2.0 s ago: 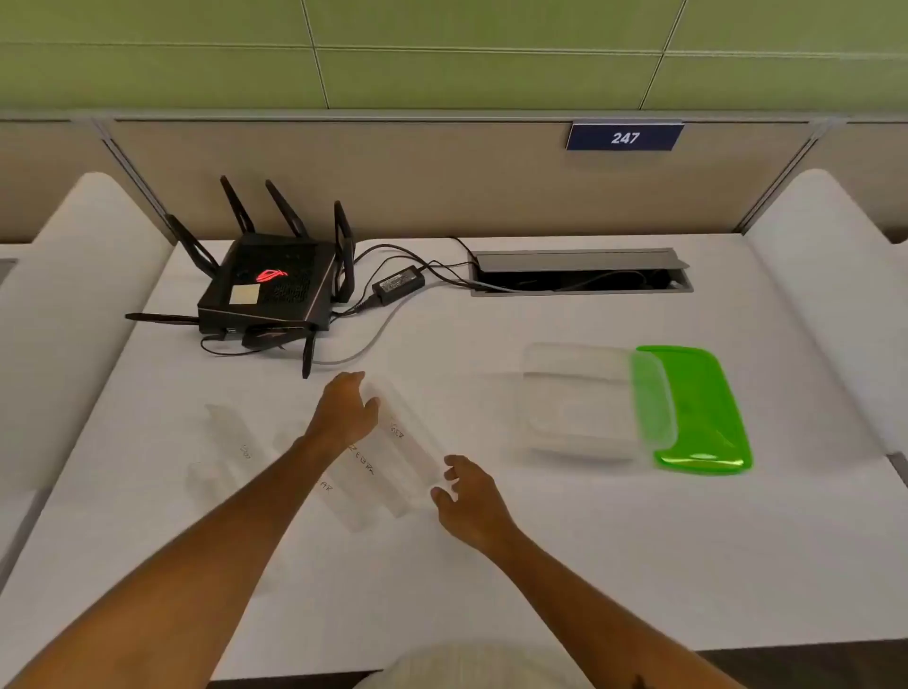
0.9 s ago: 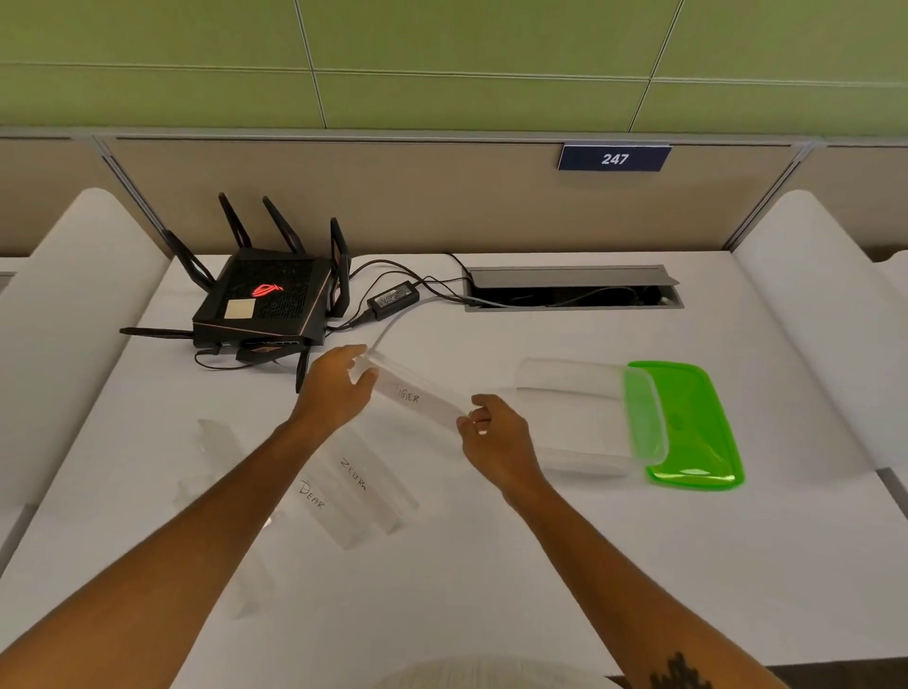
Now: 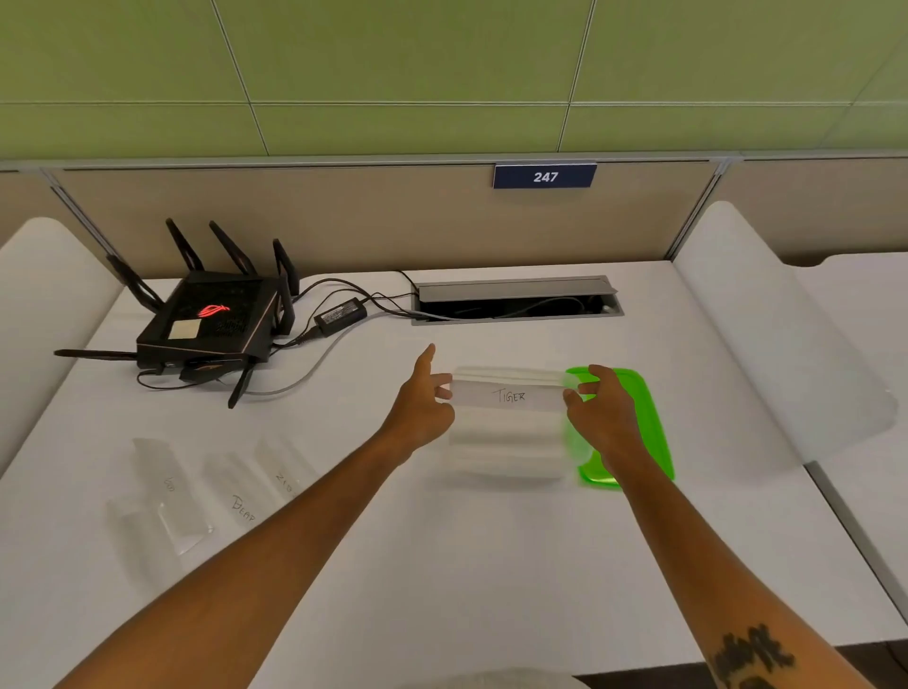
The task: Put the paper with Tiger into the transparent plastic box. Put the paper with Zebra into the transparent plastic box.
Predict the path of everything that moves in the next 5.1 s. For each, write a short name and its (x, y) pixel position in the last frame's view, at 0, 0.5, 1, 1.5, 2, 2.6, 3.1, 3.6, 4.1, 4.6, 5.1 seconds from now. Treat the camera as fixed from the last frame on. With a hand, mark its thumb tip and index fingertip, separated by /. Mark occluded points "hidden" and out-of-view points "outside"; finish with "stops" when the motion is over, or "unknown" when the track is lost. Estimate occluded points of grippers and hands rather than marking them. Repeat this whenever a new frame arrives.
Tiger paper label in clear holder: (511, 393) (510, 401) (513, 406) (511, 413) (508, 418) (493, 416) stops
Zebra paper label in clear holder: (285, 477) (285, 477) (285, 477) (285, 477) (285, 477) (285, 477) (285, 477) (285, 477) (285, 484) (295, 475) (302, 468)
left hand: (446, 414)/(432, 349) (464, 421)/(449, 361) (476, 415)/(469, 372) (483, 421)/(473, 387) (479, 426)/(471, 388) (452, 432)/(470, 409) (339, 426)/(356, 408) (249, 446)/(250, 427) (254, 438)/(260, 421) (255, 431)/(266, 421) (266, 433)/(267, 415)
right hand: (569, 389)/(588, 367) (567, 394)/(584, 369) (557, 403)/(580, 379) (543, 410)/(578, 382) (532, 415)/(546, 395) (511, 432)/(512, 418) (443, 421)/(435, 414) (328, 523)/(344, 502) (326, 521)/(340, 506) (347, 494)/(359, 479) (353, 494)/(361, 482)

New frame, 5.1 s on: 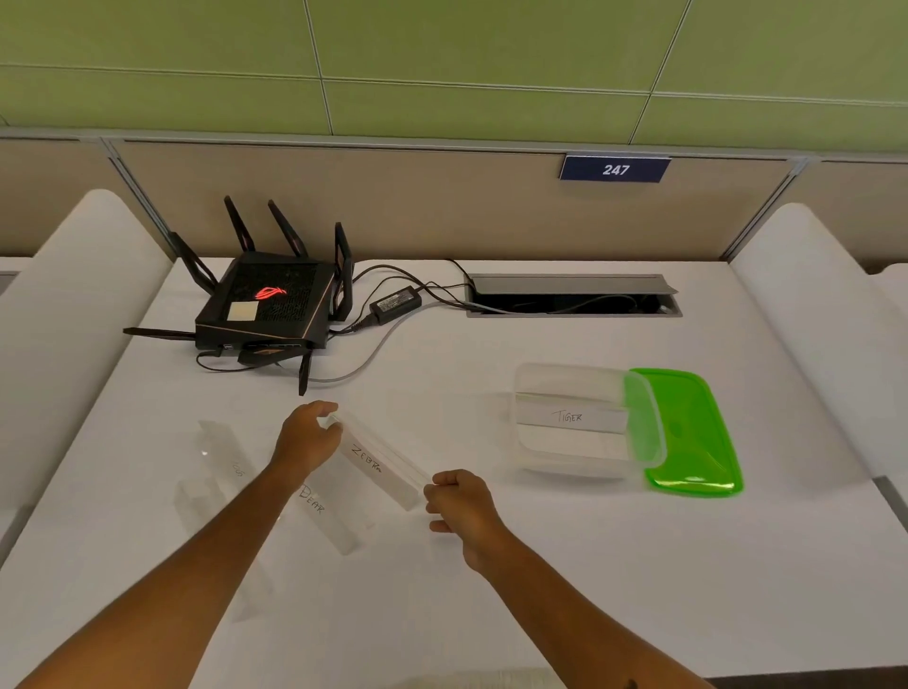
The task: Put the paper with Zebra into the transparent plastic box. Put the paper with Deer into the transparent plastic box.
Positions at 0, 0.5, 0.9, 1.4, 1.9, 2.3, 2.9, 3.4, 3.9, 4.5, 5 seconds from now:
Zebra paper label in clear holder: (377, 460) (384, 466) (408, 426) (516, 369) (595, 391) (588, 399) (577, 413) stops
left hand: (336, 423)/(334, 404) (334, 430)/(336, 411) (352, 410)/(354, 389) (461, 365)/(463, 342) (552, 387)/(548, 364) (549, 397)/(542, 373) (554, 407)/(546, 384) (513, 390)/(518, 381) (335, 445)/(341, 432) (277, 446)/(270, 433) (273, 445)/(273, 446)
right hand: (430, 490)/(435, 477) (437, 482)/(440, 473) (459, 435)/(468, 421) (567, 380)/(581, 362) (646, 399)/(660, 382) (636, 404)/(649, 387) (619, 408)/(625, 392) (612, 403)/(612, 384) (465, 498)/(459, 478) (364, 554)/(368, 559) (363, 545)/(360, 547)

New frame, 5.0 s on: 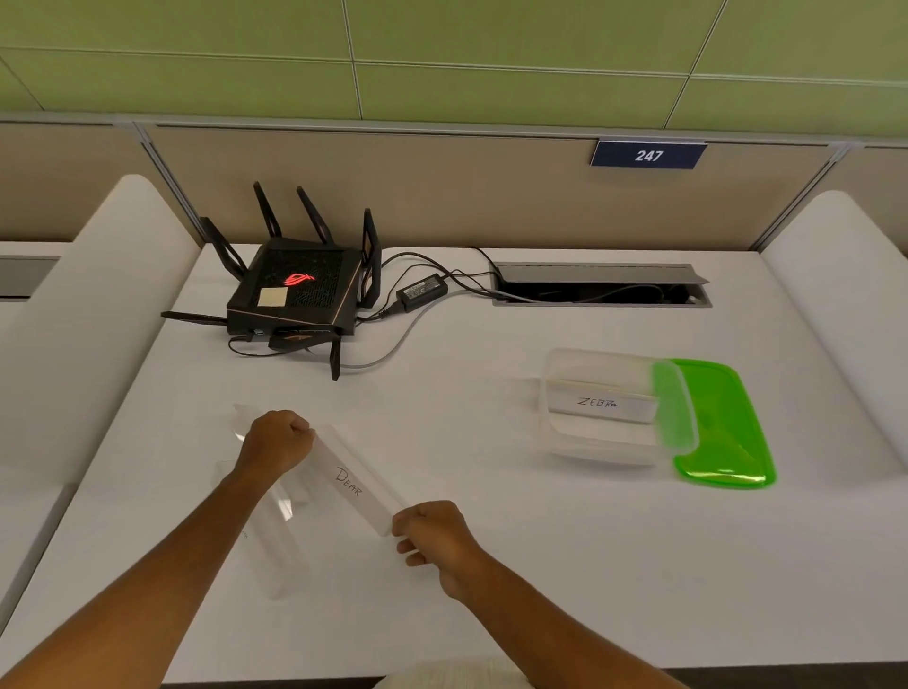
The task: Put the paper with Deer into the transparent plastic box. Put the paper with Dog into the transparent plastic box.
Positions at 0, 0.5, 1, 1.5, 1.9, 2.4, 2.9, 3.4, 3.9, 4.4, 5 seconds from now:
Deer paper label in clear holder: (353, 480) (384, 470) (447, 424) (585, 373) (628, 383) (618, 391) (608, 399) stops
Dog paper label in clear holder: (277, 484) (277, 484) (277, 484) (277, 484) (277, 484) (277, 484) (277, 484) (277, 484) (277, 484) (277, 484) (267, 461)
left hand: (307, 429)/(306, 429) (320, 433)/(319, 439) (376, 412)/(371, 411) (512, 370)/(506, 360) (563, 388)/(557, 365) (572, 399)/(557, 369) (573, 407)/(552, 386) (577, 406)/(553, 375) (451, 415)/(459, 398) (274, 451)/(283, 434) (244, 422)/(226, 402)
right hand: (399, 528)/(396, 529) (441, 492)/(440, 496) (511, 427)/(507, 438) (648, 383)/(644, 381) (685, 393)/(688, 383) (668, 402)/(686, 393) (655, 403)/(670, 399) (653, 402)/(675, 390) (555, 419)/(551, 405) (391, 519)/(386, 524) (297, 513)/(297, 516)

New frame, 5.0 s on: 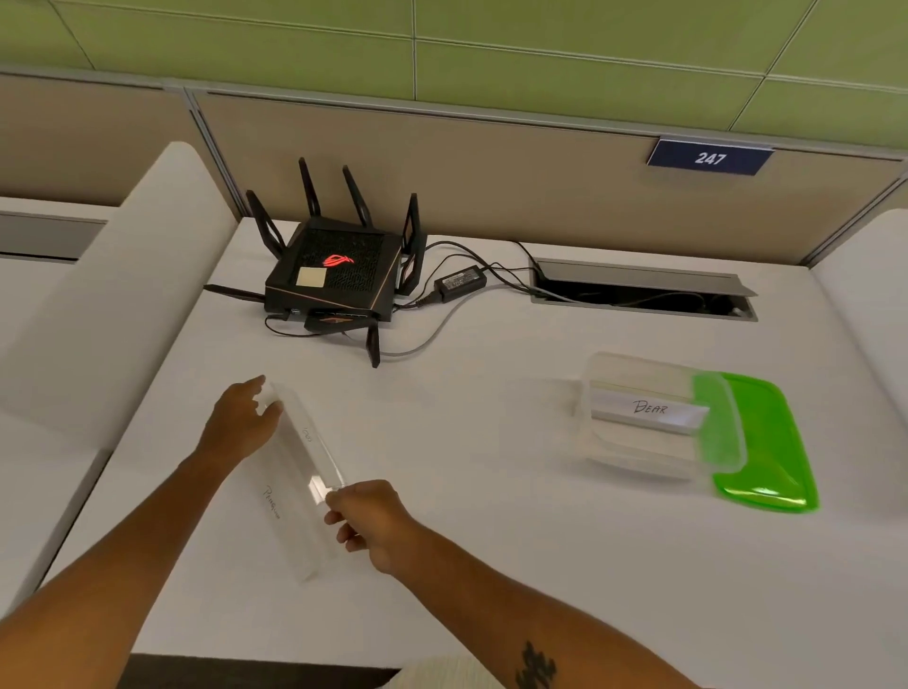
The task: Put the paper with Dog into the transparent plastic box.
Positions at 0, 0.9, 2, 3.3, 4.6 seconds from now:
Dog paper label in clear holder: (302, 443) (316, 433) (511, 424) (662, 434) (659, 448)
left hand: (281, 402)/(263, 380) (289, 402)/(278, 384) (463, 423)/(446, 398) (594, 441)/(595, 406) (622, 446)/(600, 415)
right hand: (334, 500)/(332, 502) (357, 481)/(355, 484) (594, 439)/(596, 430) (741, 434)/(748, 457) (716, 436)/(725, 449)

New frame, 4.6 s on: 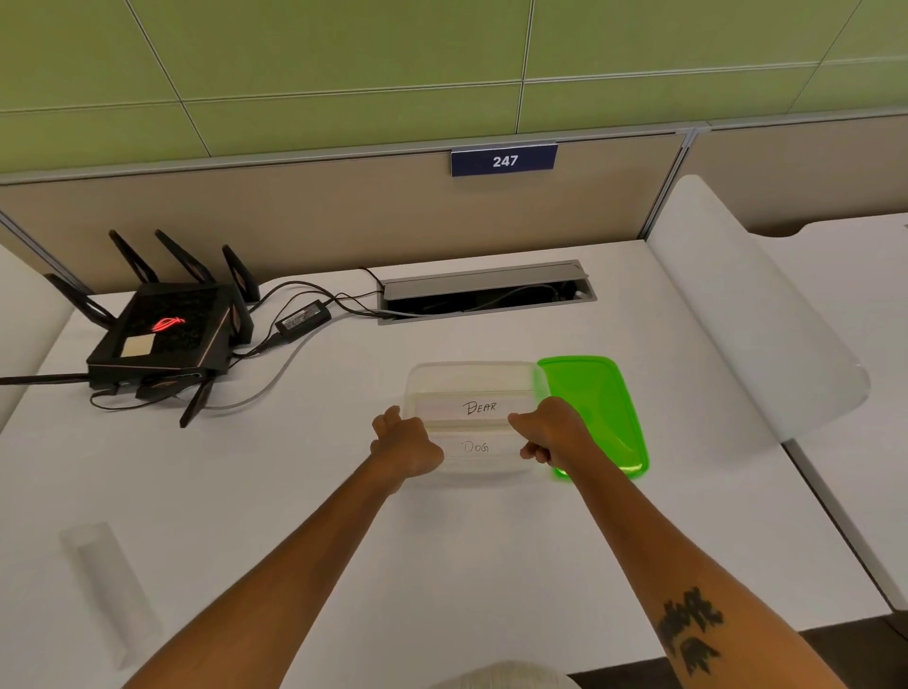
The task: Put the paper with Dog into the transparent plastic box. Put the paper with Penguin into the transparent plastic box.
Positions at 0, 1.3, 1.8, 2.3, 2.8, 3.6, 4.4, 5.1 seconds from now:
Penguin paper label in clear holder: (109, 591) (112, 594) (103, 595) (107, 599) (173, 567) (400, 422) (477, 425) (476, 447)
left hand: (428, 454)/(418, 425) (68, 542)/(65, 525) (70, 542)/(68, 533) (72, 549)/(67, 542) (108, 535)/(108, 527) (333, 414)/(328, 394) (427, 444)/(415, 408) (438, 455)/(419, 440)
right hand: (522, 423)/(530, 434) (126, 659)/(149, 656) (107, 657)/(113, 662) (109, 659)/(108, 666) (216, 603)/(222, 600) (470, 436)/(467, 439) (541, 414)/(541, 424) (531, 436)/(533, 444)

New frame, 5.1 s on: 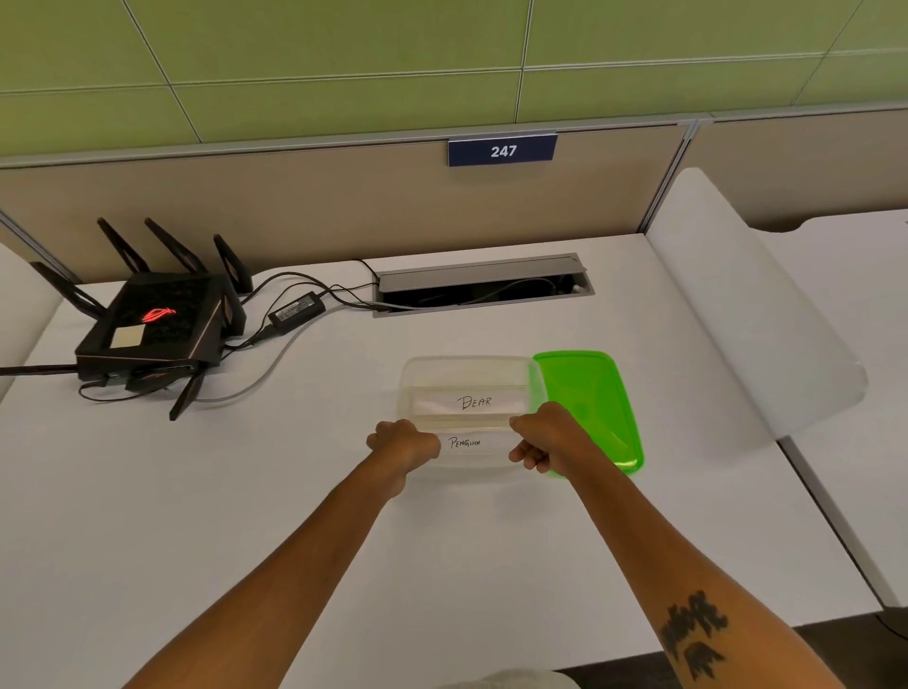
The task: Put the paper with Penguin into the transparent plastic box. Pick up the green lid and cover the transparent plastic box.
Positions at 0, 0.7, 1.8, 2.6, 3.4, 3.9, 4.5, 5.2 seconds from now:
green plastic lid: (589, 409) (589, 409) (601, 390) (548, 346) (477, 402) stops
left hand: (431, 450)/(412, 435) (424, 434)/(421, 413) (397, 439)/(395, 425) (438, 377)/(425, 339) (401, 407)/(395, 385) (402, 406)/(396, 386) (406, 403)/(405, 388) (398, 343)/(403, 376)
right hand: (525, 432)/(528, 440) (556, 400)/(555, 396) (598, 443)/(603, 439) (654, 311)/(651, 306) (531, 361)/(541, 361) (531, 357)/(538, 357) (538, 363)/(536, 364) (535, 362)/(534, 367)

